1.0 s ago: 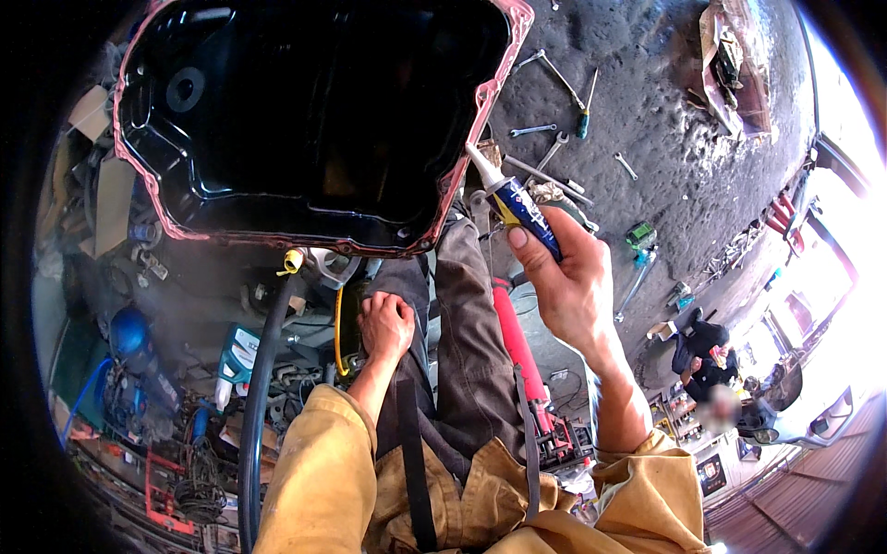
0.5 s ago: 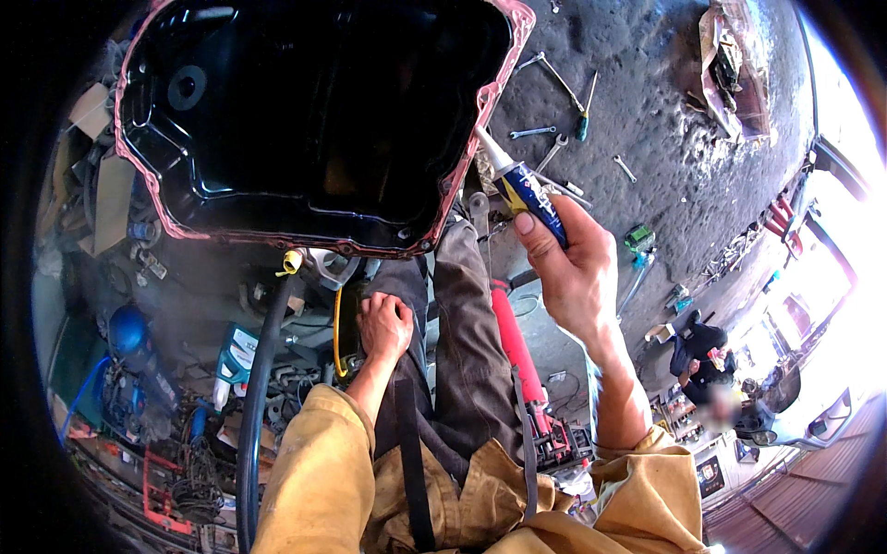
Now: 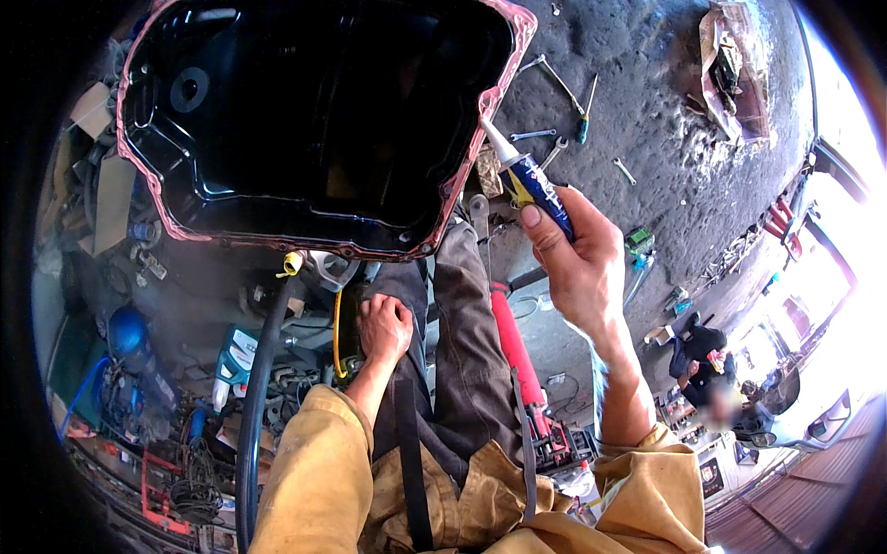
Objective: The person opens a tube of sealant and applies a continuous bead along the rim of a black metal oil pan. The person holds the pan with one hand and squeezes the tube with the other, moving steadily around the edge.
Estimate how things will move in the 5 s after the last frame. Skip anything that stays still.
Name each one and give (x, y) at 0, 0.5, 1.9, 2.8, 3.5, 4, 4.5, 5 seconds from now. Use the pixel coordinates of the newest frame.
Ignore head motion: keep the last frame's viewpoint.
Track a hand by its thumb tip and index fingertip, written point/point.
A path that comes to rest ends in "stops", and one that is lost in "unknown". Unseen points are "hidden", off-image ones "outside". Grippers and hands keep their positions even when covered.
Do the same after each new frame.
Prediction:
blue sealant tube with white nozzle: (535, 188) (518, 223) (509, 238) (501, 244) (503, 252) (516, 240) (523, 217) (520, 229)
right hand: (523, 212)/(531, 215) (510, 245)/(520, 244) (502, 258)/(510, 255) (495, 268)/(507, 261) (498, 275)/(517, 278) (511, 263)/(522, 249) (515, 241)/(525, 230) (515, 250)/(526, 240)

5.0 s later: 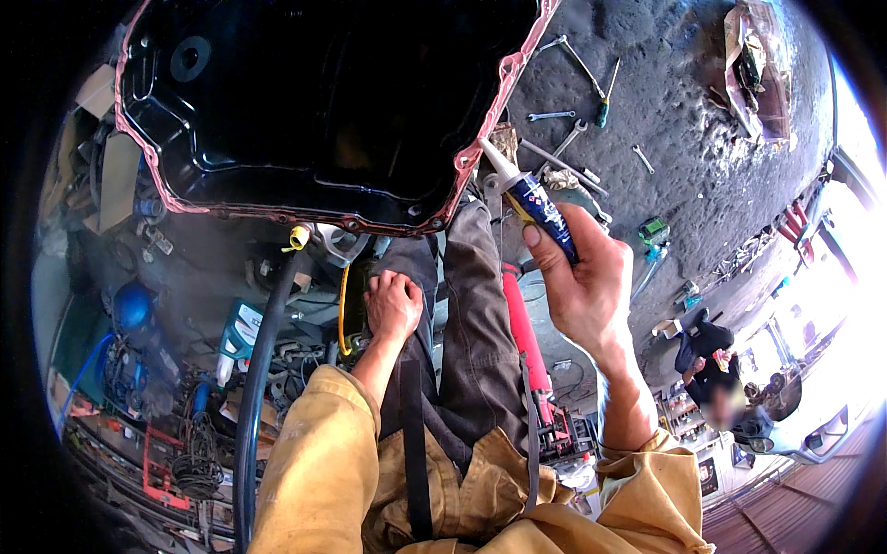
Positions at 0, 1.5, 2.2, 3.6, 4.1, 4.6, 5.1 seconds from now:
blue sealant tube with white nozzle: (538, 208) (546, 192) (564, 158) (584, 111) (585, 95) (572, 86) (592, 64)
black metal oil pan: (326, 98) (326, 98) (326, 98) (326, 98) (303, 69) (302, 65) (294, 61)
left hand: (411, 284)/(407, 284) (411, 285)/(407, 285) (412, 284)/(407, 285) (182, 218)/(197, 197) (111, 147)/(147, 107) (106, 148)/(148, 105) (106, 162)/(150, 111)
right hand: (532, 230)/(544, 220) (537, 216)/(550, 209) (555, 184)/(566, 187) (604, 97)/(575, 86) (606, 86)/(573, 76) (592, 77)/(560, 71) (611, 52)/(575, 45)

